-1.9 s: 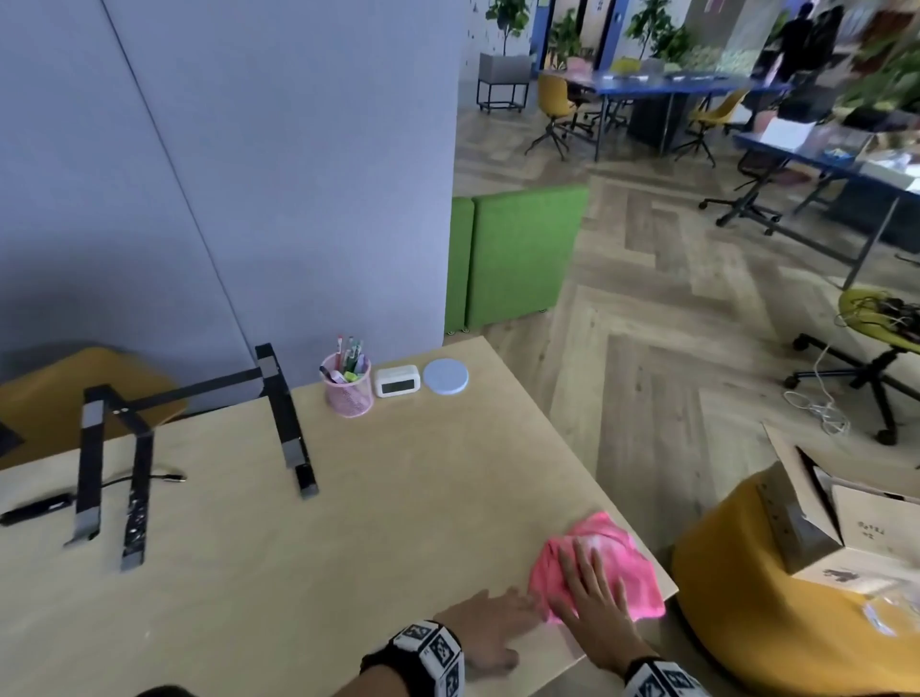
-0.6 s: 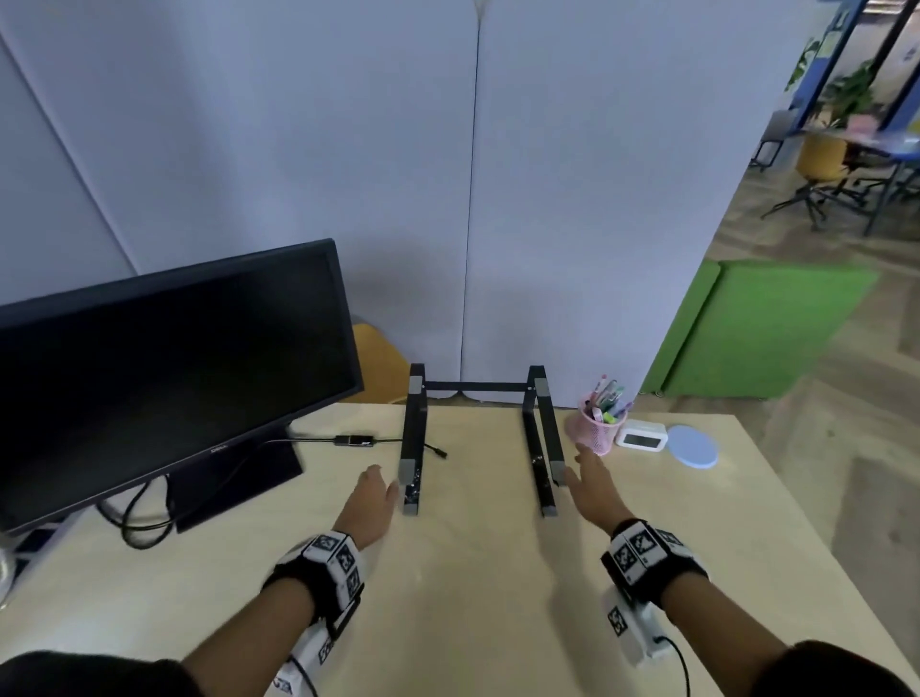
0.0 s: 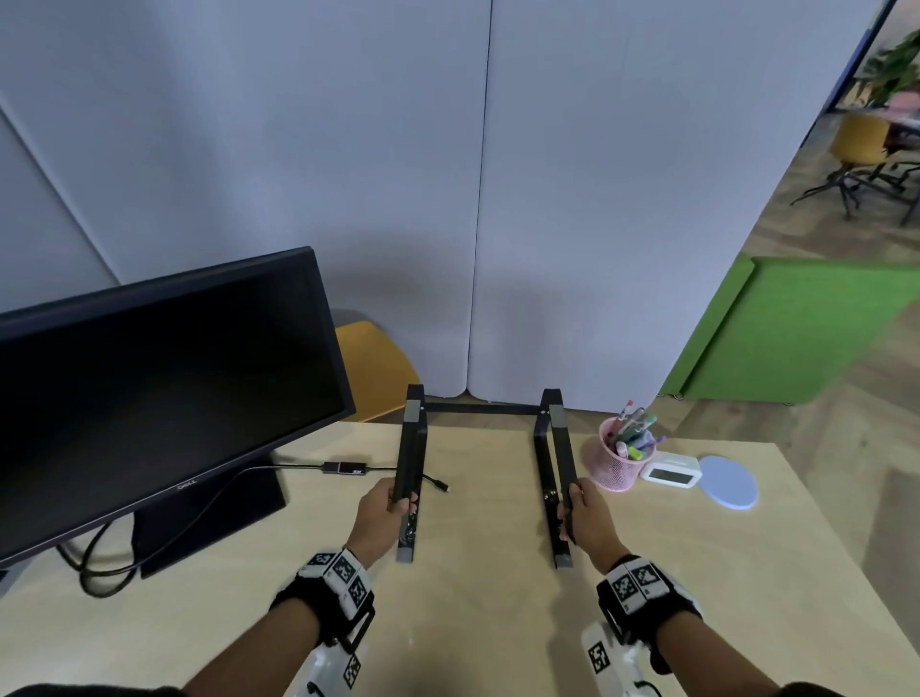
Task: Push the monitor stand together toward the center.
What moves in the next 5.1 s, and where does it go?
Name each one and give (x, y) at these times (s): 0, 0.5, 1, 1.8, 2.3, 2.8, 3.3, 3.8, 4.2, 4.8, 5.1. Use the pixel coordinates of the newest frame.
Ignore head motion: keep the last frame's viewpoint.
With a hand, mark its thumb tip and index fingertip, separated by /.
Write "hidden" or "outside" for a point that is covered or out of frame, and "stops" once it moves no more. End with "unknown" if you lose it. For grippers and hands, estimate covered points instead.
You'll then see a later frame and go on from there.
black metal monitor stand: (483, 408) (480, 456) (474, 550) (473, 550) (486, 527) stops
pink pen cup: (621, 457) (621, 457) (621, 457) (621, 457) (621, 457) (616, 458) (616, 463) (621, 514) stops
left hand: (400, 503)/(411, 492) (385, 563)/(396, 548) (360, 696)/(371, 686) outside/(378, 603) (423, 553)/(406, 503) (428, 538)/(410, 510) (421, 557)/(412, 516) (433, 540)/(411, 516) stops
right hand: (574, 486)/(568, 499) (586, 549)/(577, 571) (608, 679)/outside (593, 659)/(601, 613) (649, 495)/(655, 462) (644, 469)/(637, 458) (635, 467)/(627, 467) (637, 528)/(628, 519) (685, 518)/(679, 527) (692, 480)/(674, 442) (685, 488)/(673, 463)

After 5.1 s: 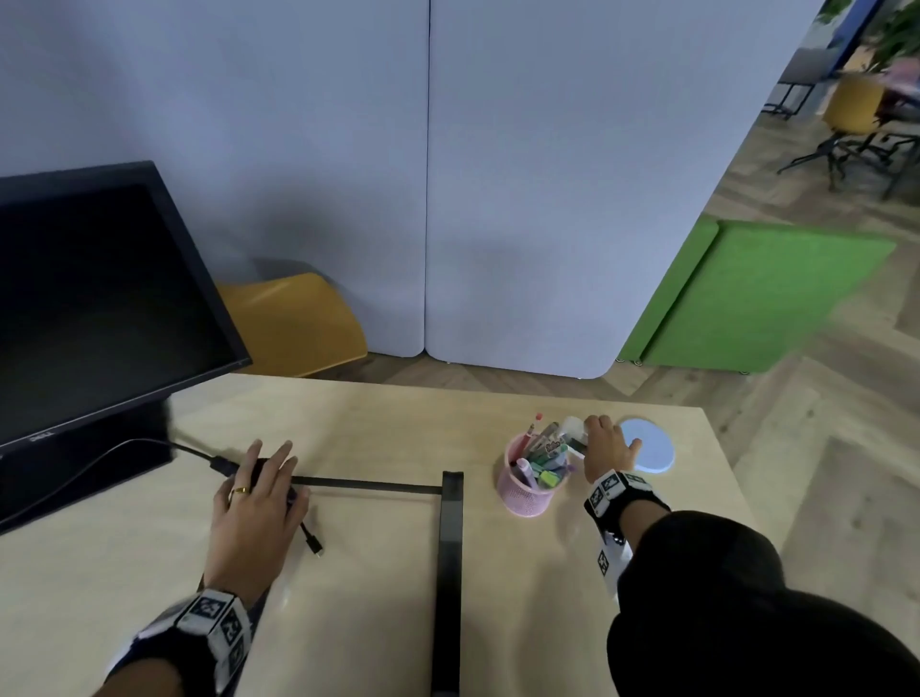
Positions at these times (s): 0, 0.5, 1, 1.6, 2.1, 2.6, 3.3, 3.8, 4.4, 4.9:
small white digital clock: (575, 435) (580, 520) (515, 564) (532, 562) stops
round blue coaster: (648, 446) (648, 446) (648, 446) (648, 446) (641, 438) (633, 438) (641, 534) (630, 626) (615, 633) outside
left hand: (299, 500)/(286, 474) (308, 507)/(292, 478) (307, 507)/(297, 472) (432, 466)/(429, 464) (497, 462)/(491, 460) (497, 457)/(490, 457) (487, 475)/(475, 477) (484, 509)/(483, 470) (478, 547)/(482, 495) (198, 611)/(214, 548)
right hand: (597, 451)/(589, 424) (611, 529)/(595, 501) (551, 569)/(530, 545) (616, 506)/(616, 486) (627, 458)/(648, 430) (611, 451)/(651, 428) (613, 547)/(659, 511) (594, 634)/(646, 590) (586, 634)/(629, 598) (389, 554)/(408, 507)

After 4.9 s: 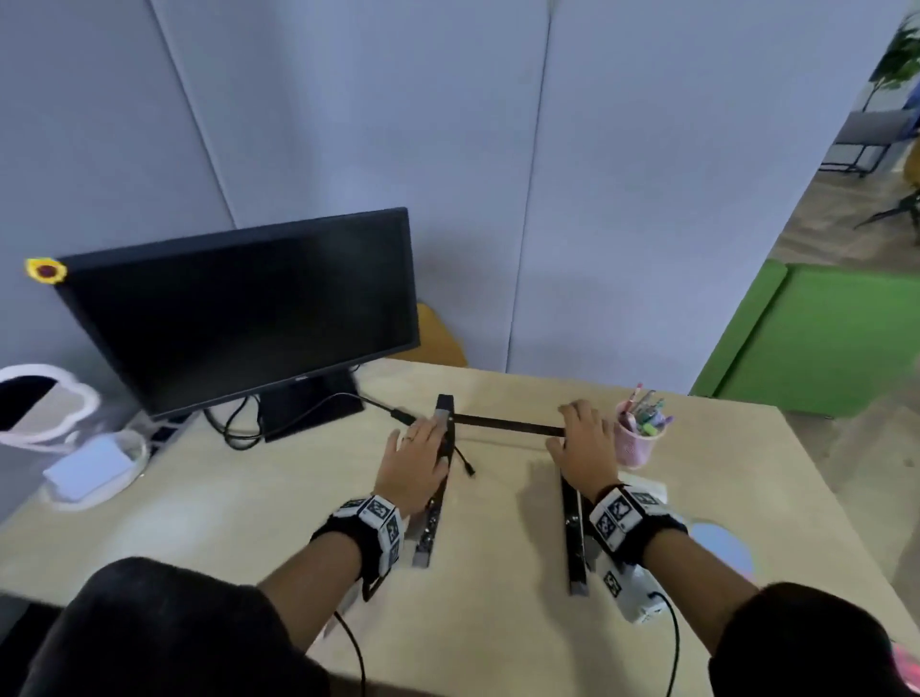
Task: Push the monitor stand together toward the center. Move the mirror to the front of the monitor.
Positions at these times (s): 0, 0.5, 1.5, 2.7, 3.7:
white cloud-shaped mirror: (60, 434) (60, 434) (35, 428) (202, 435) (210, 453)
left hand: (444, 455)/(441, 431) (232, 529)/(225, 507) outside (149, 408)/(133, 423) (164, 422)/(159, 406)
right hand: (553, 440)/(561, 418) (348, 457)/(343, 431) (62, 396)/(59, 375) (234, 377)/(233, 381) (279, 397)/(271, 375)

